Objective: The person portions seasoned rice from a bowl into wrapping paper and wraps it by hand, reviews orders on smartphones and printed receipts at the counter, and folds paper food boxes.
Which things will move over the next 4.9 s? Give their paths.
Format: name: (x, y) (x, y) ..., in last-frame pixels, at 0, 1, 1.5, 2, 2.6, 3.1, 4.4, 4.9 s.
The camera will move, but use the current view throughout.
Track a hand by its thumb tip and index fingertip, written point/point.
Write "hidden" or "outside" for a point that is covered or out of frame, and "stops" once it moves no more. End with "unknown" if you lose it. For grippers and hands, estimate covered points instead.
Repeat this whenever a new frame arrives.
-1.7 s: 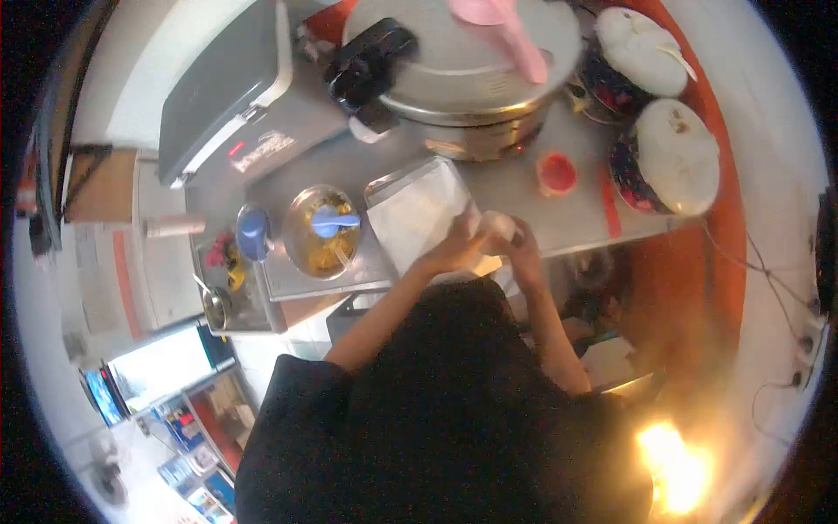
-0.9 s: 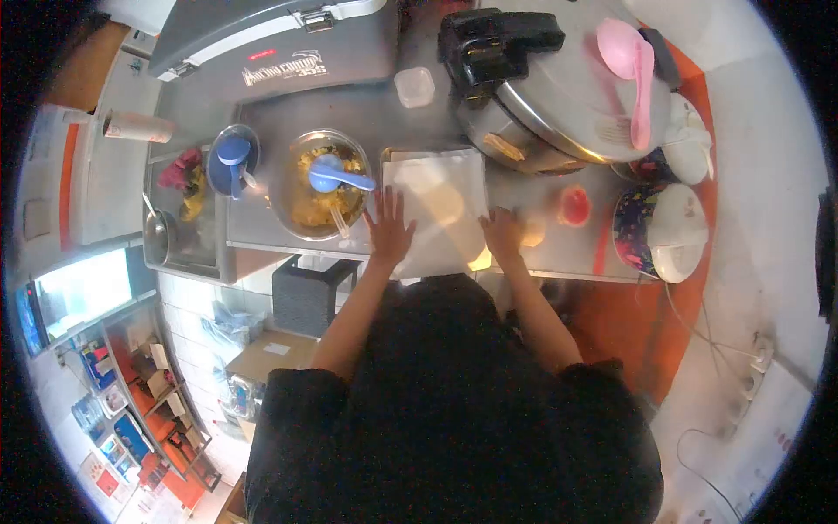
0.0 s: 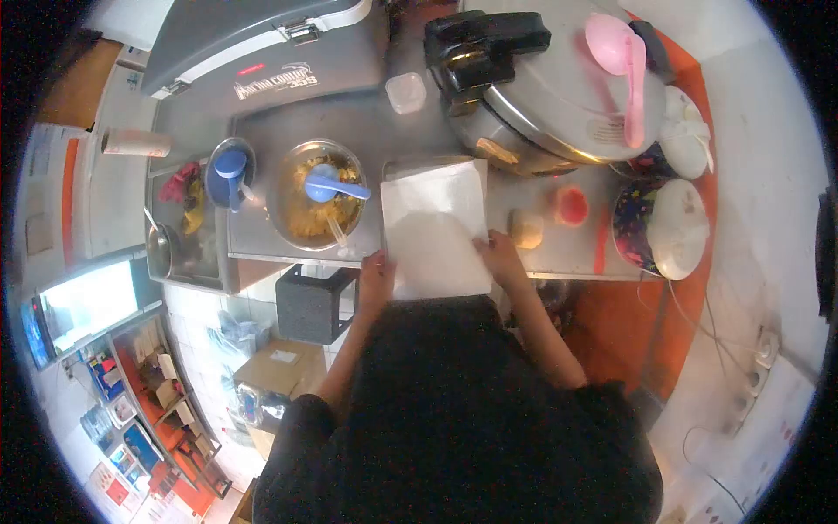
white wrapping paper sheet: (436, 238) (432, 223) (426, 215) stops
small red plastic cup: (570, 206) (570, 206) (527, 203) (424, 207) stops
blue plastic rice scoop: (329, 185) (329, 185) (329, 185) (329, 185) (281, 200) (285, 199) (290, 208) (298, 212)
translucent white plastic spoon: (337, 232) (337, 232) (337, 232) (336, 235) (331, 206) (327, 187) hidden hidden
steel mixing bowl: (318, 195) (318, 195) (318, 195) (318, 195) (301, 196) stops
left hand: (393, 262)/(379, 248) (396, 242)/(384, 236) (385, 266)/(367, 248) (328, 225)/(323, 215) (266, 208)/(262, 198) (252, 230)/(256, 225) (262, 211)/(262, 210) (268, 223)/(272, 224)
right hand: (476, 241)/(479, 239) (484, 227)/(490, 223) (528, 221)/(530, 210) (379, 232)/(379, 223) (325, 223)/(329, 212) (328, 191)/(330, 182) (334, 236)/(336, 232) (300, 236)/(302, 232)

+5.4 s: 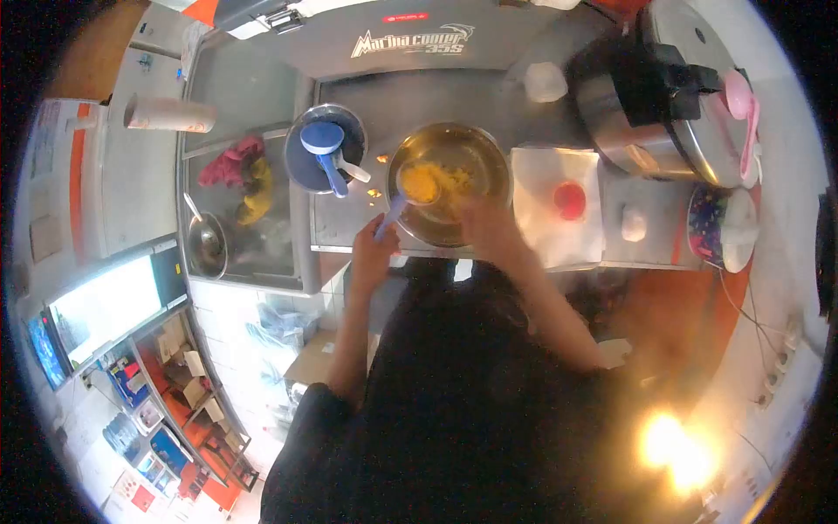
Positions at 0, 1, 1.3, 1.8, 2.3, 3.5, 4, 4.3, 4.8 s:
blue plastic rice scoop: (414, 190) (416, 167) (414, 164) (426, 167) (425, 162) (454, 182) (448, 185) (428, 171) (425, 155)
translucent white plastic spoon: hidden (465, 215) (483, 208) (467, 212) (450, 216) (490, 188) hidden hidden hidden
portion of yellow seasoned rice: (423, 183) (418, 159) (414, 157) (427, 161) (428, 155) (466, 180) (455, 182) (435, 166) (430, 149)
left hand: (394, 224)/(395, 218) (389, 211)/(390, 201) (387, 213)/(390, 202) (395, 212)/(399, 203) (396, 210)/(400, 200) (419, 217)/(415, 215) (425, 221)/(426, 222) (402, 221)/(392, 215) (398, 204)/(401, 201)
right hand: (466, 218)/(464, 210) (471, 222)/(470, 216) (502, 195)/(510, 194) (438, 224)/(444, 222) (465, 220)/(454, 220) (511, 212)/(501, 197) (485, 226)/(477, 216) (502, 196)/(504, 197) (468, 217)/(470, 210)

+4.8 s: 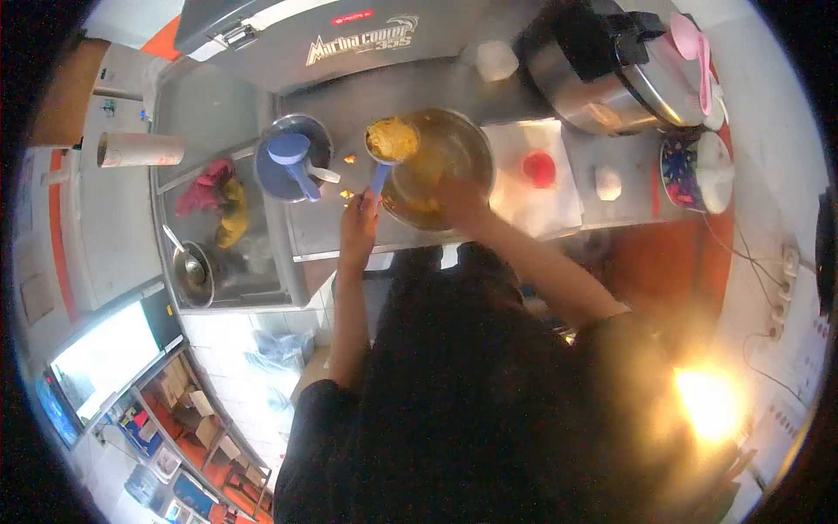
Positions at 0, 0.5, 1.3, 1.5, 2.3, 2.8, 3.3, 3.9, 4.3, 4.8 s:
small red plastic cup: (538, 169) (538, 169) (538, 169) (538, 169) (538, 169) (538, 169) (538, 169) (538, 169) (539, 168) (468, 270)
blue plastic rice scoop: (390, 148) (386, 151) (397, 156) (398, 156) (395, 151) (413, 158) (410, 159) (503, 135) (600, 168) (532, 179)
translucent white plastic spoon: hidden (442, 203) (462, 178) (460, 197) (427, 200) (449, 164) (441, 173) (421, 171) stops
portion of yellow seasoned rice: (393, 139) (389, 142) (400, 147) (401, 147) (398, 144) (420, 150) (414, 150) (502, 125) (596, 159) (566, 168)
left hand: (370, 195)/(373, 194) (366, 200)/(368, 194) (376, 205)/(367, 196) (377, 203)/(377, 196) (375, 199)/(372, 190) (389, 202)/(391, 212) (388, 202)/(393, 213) (507, 196)/(502, 198) (547, 194)/(548, 167) (497, 282)/(467, 264)
right hand: (440, 198)/(441, 192) (453, 206)/(450, 199) (472, 180)/(477, 178) (473, 194)/(473, 192) (444, 209)/(439, 202) (467, 187)/(465, 175) (452, 189)/(444, 167) (501, 189)/(488, 177) (607, 203)/(598, 202) (562, 214)/(559, 189)

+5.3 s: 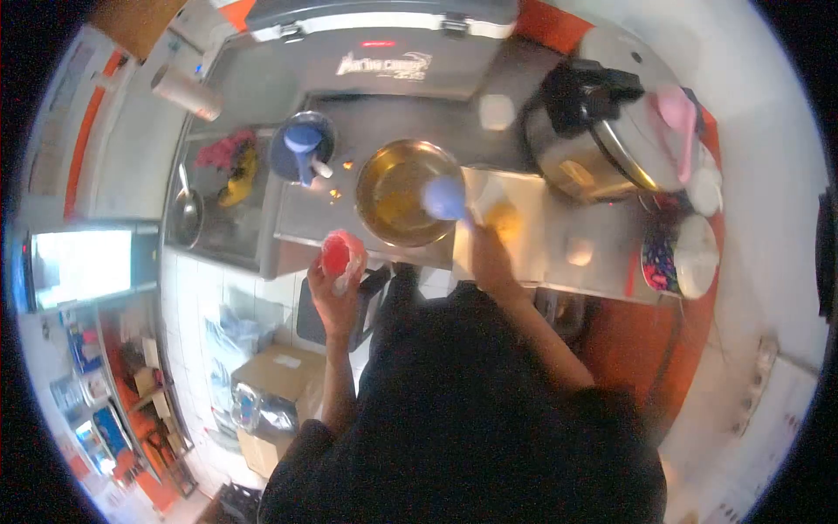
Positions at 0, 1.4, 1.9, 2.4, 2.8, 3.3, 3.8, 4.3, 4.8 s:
small red plastic cup: (340, 257) (613, 245) stops
blue plastic rice scoop: (446, 202) (401, 188) stops
portion of yellow seasoned rice: (504, 220) (504, 220) (504, 220) (504, 220) (504, 220) (504, 220) (522, 228) hidden hidden
left hand: (357, 272)/(330, 253) (464, 277)/(469, 271) (475, 285)/(481, 280) (484, 275)/(482, 268) (493, 257)/(486, 257) (493, 253)/(487, 246) (474, 218)/(467, 218) (481, 240)/(465, 229) (488, 202)/(491, 197)
right hand: (474, 245)/(471, 219) (522, 283)/(521, 268) (547, 291)/(543, 280) (541, 272)/(539, 268) (544, 263)/(541, 258) (545, 252)/(545, 246) (537, 236)/(536, 216) (525, 243)/(519, 213) (528, 244)/(519, 217)

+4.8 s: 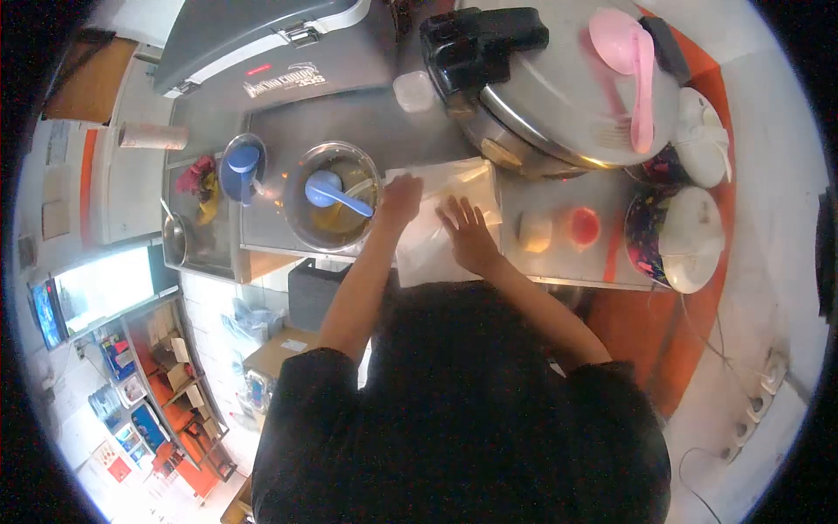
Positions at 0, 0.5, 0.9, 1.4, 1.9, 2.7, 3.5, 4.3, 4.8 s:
small paper-wrapped rice packet: (534, 232) (534, 232) (534, 232) (534, 232) (534, 232) (534, 232) (534, 232) (534, 232) (521, 247)
white wrapping paper sheet: (443, 198) (442, 195) (441, 200) (438, 199) (438, 196) (439, 196) (436, 218) (420, 278) (379, 278)
small red plastic cup: (583, 227) (583, 227) (583, 227) (583, 227) (583, 227) (583, 227) (583, 227) (583, 227) (531, 219)
left hand: (409, 195)/(415, 188) (439, 227)/(443, 222) (426, 245)/(430, 230) (415, 230)/(418, 221) (417, 228)/(421, 221) (421, 224)/(423, 217) (418, 212)/(418, 206) (438, 292)/(451, 266) (372, 275)/(370, 255)
right hand: (458, 237)/(442, 209) (458, 241)/(447, 222) (474, 221)/(469, 202) (468, 195)/(465, 186) (466, 204)/(466, 204) (467, 207)/(467, 201) (450, 233)/(424, 200) (441, 292)/(434, 259) (537, 229)/(533, 214)

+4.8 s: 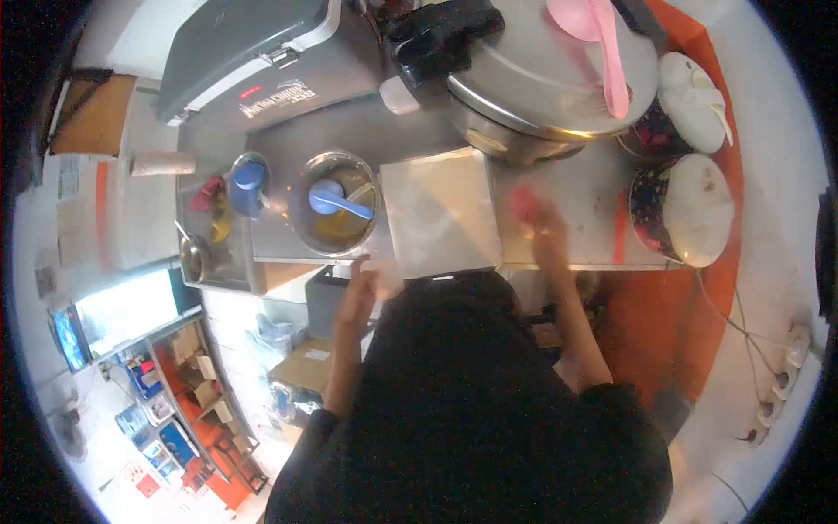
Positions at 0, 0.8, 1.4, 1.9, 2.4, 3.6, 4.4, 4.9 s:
small paper-wrapped rice packet: (524, 235) (500, 268) (414, 486) (456, 506) hidden hidden hidden hidden
white wrapping paper sheet: (381, 276) (365, 282) (436, 487) (467, 485) hidden hidden hidden hidden
small red plastic cup: (526, 204) (438, 211) (438, 211) hidden hidden hidden hidden hidden
left hand: (374, 273)/(372, 255) (362, 282)/(371, 260) (433, 491)/(450, 488) (470, 489)/(481, 487) outside outside outside outside
right hand: (531, 214)/(526, 198) (479, 269)/(512, 254) (413, 484)/(423, 482) (452, 499)/(461, 507) (347, 485)/(344, 482) outside outside outside

